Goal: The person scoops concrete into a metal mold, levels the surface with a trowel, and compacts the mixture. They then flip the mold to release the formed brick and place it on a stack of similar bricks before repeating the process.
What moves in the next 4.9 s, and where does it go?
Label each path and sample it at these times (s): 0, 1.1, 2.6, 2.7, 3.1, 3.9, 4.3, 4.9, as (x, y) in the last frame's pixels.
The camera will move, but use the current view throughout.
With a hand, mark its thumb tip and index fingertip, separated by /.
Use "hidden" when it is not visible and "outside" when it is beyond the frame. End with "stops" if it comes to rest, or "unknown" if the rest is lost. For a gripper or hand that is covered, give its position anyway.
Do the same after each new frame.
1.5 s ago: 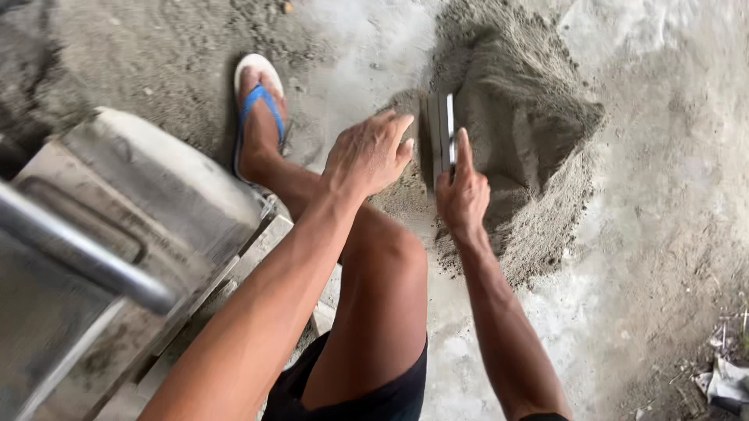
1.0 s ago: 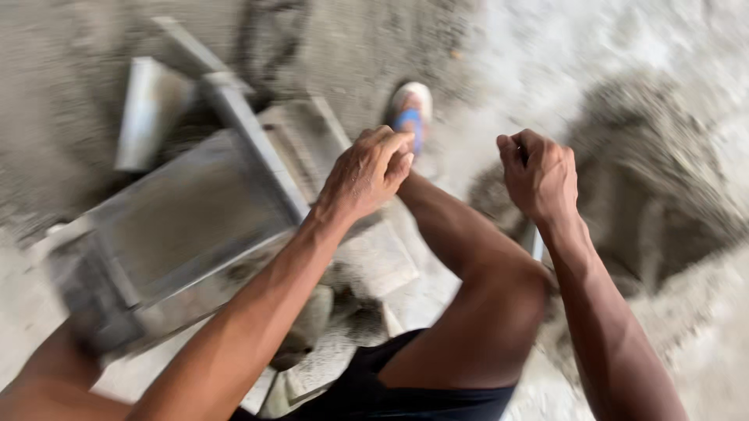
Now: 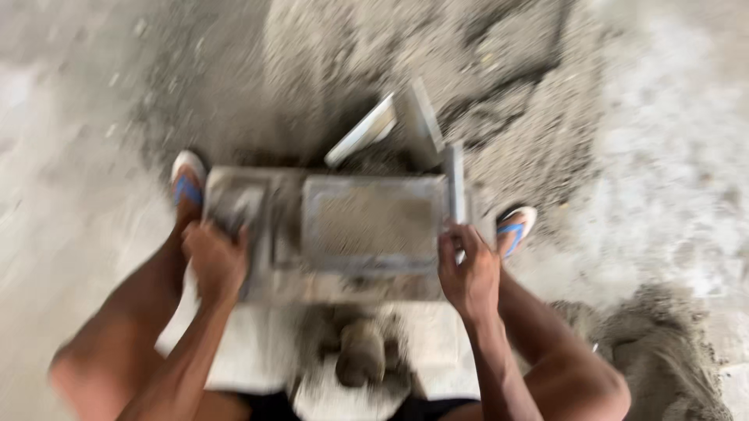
steel pipe: (456, 199) (450, 222) (385, 273) (391, 263) (402, 262) (401, 250) (404, 276) (395, 286)
metal press lid with handle: (234, 222) (388, 228) (372, 229) stops
left hand: (247, 236)/(214, 238) (394, 255)/(382, 223) (353, 273)/(342, 215) (355, 270)/(343, 213) (355, 274)/(341, 215) (349, 272)/(337, 214) (354, 273)/(342, 212) (356, 270)/(343, 210)
right hand: (443, 243)/(442, 234) (475, 252)/(471, 250) (382, 252)/(378, 266) (381, 238)/(373, 259) (395, 253)/(398, 260) (391, 251)/(392, 271) (400, 252)/(390, 279) (390, 275)/(386, 293)

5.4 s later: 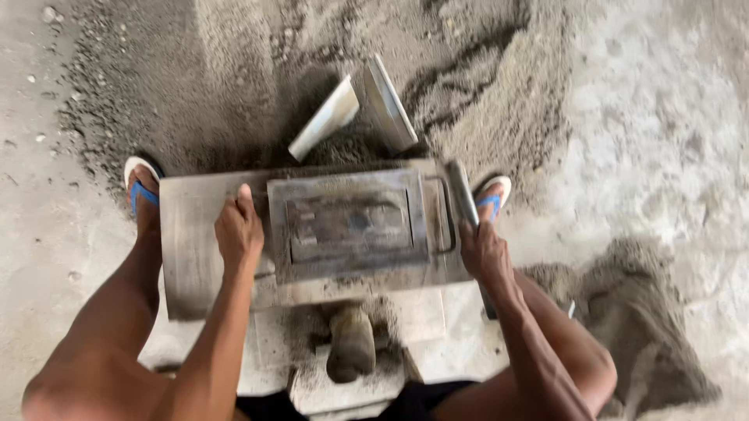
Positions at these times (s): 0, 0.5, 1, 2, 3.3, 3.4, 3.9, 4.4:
steel pipe: (474, 237) (448, 227) (455, 229) stops
metal brick mold with handles: (348, 225) (351, 219) (349, 220) (364, 335) (354, 323) stops
metal press lid with handle: (349, 225) (350, 223) (348, 216) (369, 373) (384, 389) (372, 377) (201, 250) (192, 277)
concrete brick: hidden hidden hidden (364, 336) (360, 360) stops
left hand: (246, 194)/(251, 217) (246, 192)/(248, 208) (250, 241)/(258, 253) (274, 329)/(281, 352) outside/(392, 376) (391, 412)/(376, 364) (229, 248)/(205, 251) (257, 314)/(267, 306)
right hand: (460, 237)/(472, 223) (452, 194)/(445, 183) (409, 141)/(404, 147) (450, 307)/(435, 323) outside/(455, 385) (431, 409)/(436, 368) (224, 234)/(203, 206) (437, 295)/(421, 282)

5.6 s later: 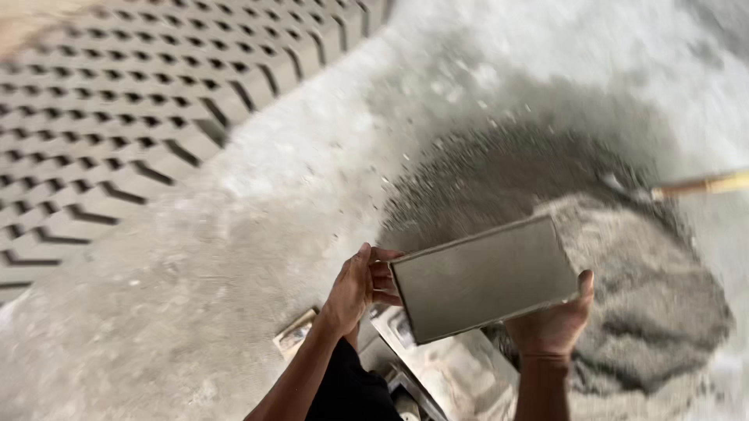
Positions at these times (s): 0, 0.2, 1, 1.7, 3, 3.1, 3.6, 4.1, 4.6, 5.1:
concrete brick: (483, 278) (391, 149) (360, 146) (368, 186) outside outside hidden hidden hidden hidden
black rectangular base plate: hidden hidden hidden hidden outside outside (83, 74) (54, 115) (294, 327) (541, 398)
left hand: (366, 248)/(402, 262) (281, 218)/(320, 221) (279, 102)/(310, 79) (306, 173)/(324, 139) outside outside (58, 90)/(69, 108) (102, 143)/(112, 146) (348, 304)/(347, 299) (568, 349)/(545, 343)
right hand: (584, 279)/(533, 251) (460, 146)/(413, 138) (424, 164)/(428, 158) (412, 192)/(412, 160) outside outside outside outside (227, 347)/(221, 370) outside

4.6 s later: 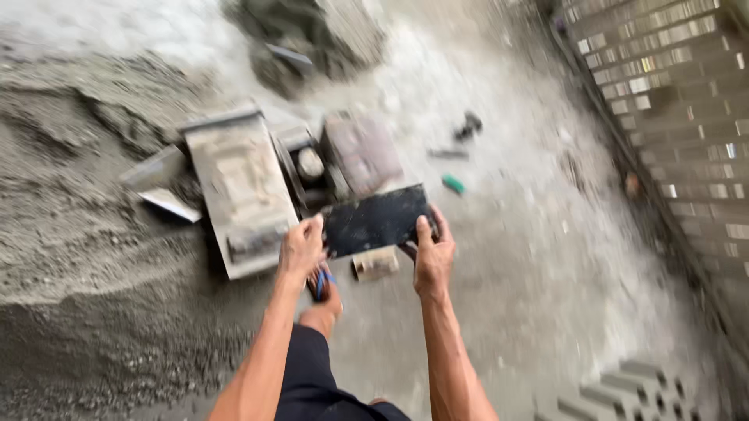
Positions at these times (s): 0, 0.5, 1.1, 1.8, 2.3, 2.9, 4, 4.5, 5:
metal brick mold with handles: (307, 166) (307, 166) (307, 166) (307, 166) (307, 166) (307, 166) (257, 158) (229, 170) (229, 170)
black rectangular base plate: (374, 221) (186, 84) (237, 139) (211, 173) (235, 172) stops
pale metal scraper: (171, 205) (171, 205) (171, 205) (171, 205) (171, 205) (171, 205) (171, 205) (171, 205) (120, 226)
gray metal scraper: (152, 167) (152, 167) (152, 167) (152, 167) (152, 167) (152, 167) (152, 167) (152, 167) (105, 147)
left hand: (320, 219)/(323, 228) (143, 109)/(164, 125) (240, 152)/(244, 170) (218, 181)/(211, 202) (246, 182)/(244, 201) (288, 171)/(294, 172) (260, 207)/(275, 202) (203, 223)/(206, 233) (121, 223)/(122, 228)
right hand: (424, 218)/(434, 206) (228, 46)/(230, 48) (238, 114)/(232, 113) (209, 153)/(202, 148) (241, 148)/(231, 144) (280, 137)/(287, 127) (231, 113)/(242, 119) (190, 127)/(184, 128) (111, 136)/(106, 135)

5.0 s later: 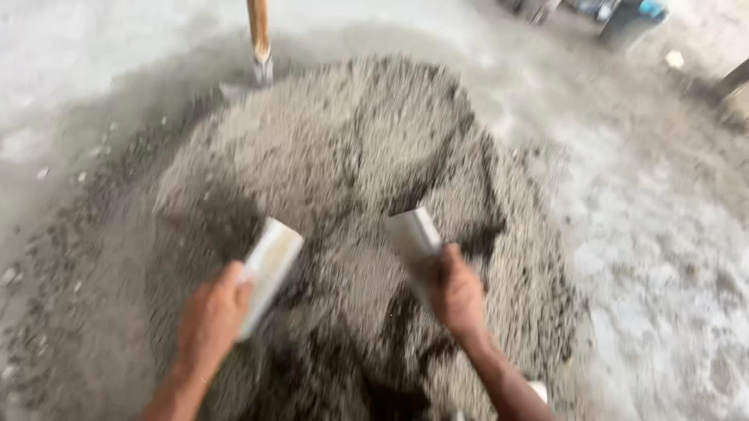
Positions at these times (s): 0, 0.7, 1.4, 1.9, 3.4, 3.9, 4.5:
pale metal scraper: (264, 275) (253, 185) (242, 335) (255, 344) outside (262, 342) (208, 383)
gray metal scraper: (418, 249) (395, 172) (373, 292) (381, 312) outside (319, 376) (314, 420)
left hand: (250, 287)/(242, 288) (255, 210)/(254, 214) (223, 375)/(221, 384) (249, 378)/(246, 396) outside (245, 385)/(242, 366) (172, 418)/(172, 395)
right hand: (429, 273)/(432, 261) (392, 197)/(392, 200) (371, 315)/(384, 333) (371, 340)/(370, 345) outside (324, 396)/(322, 391) outside/(290, 413)

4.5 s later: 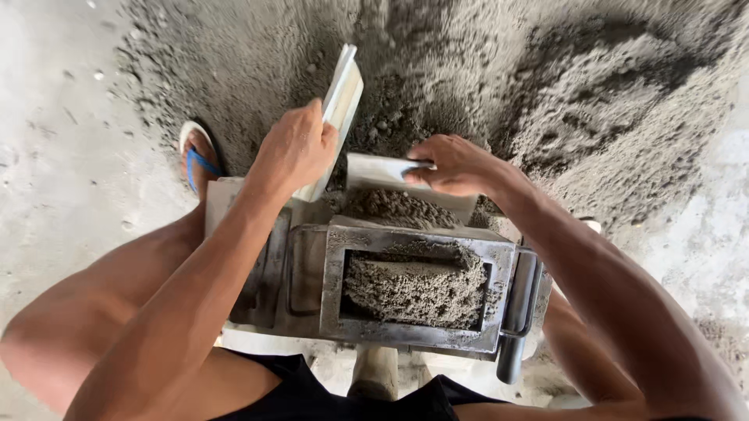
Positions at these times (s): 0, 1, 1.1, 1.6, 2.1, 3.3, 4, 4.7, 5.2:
pale metal scraper: (331, 120) (398, 260) (431, 304) (286, 232) (329, 116) (346, 220) (417, 272) (362, 251) (377, 261)
gray metal scraper: (407, 187) (463, 417) outside (551, 296) (436, 167) (402, 277) outside (413, 310) (473, 374)
left hand: (323, 131)/(315, 114) (368, 301)/(377, 277) (388, 312)/(411, 291) (272, 255)/(271, 241) (324, 127)/(309, 139) (344, 282)/(332, 253) (380, 307)/(396, 277) (352, 316)/(346, 280) (358, 315)/(355, 283)
right hand: (411, 179)/(408, 171) outside/(478, 403) (480, 408)/(457, 409) (550, 329)/(548, 335) (468, 172)/(454, 158) (465, 294)/(424, 280) (502, 409)/(465, 393) (491, 337)/(447, 313) (534, 403)/(506, 381)

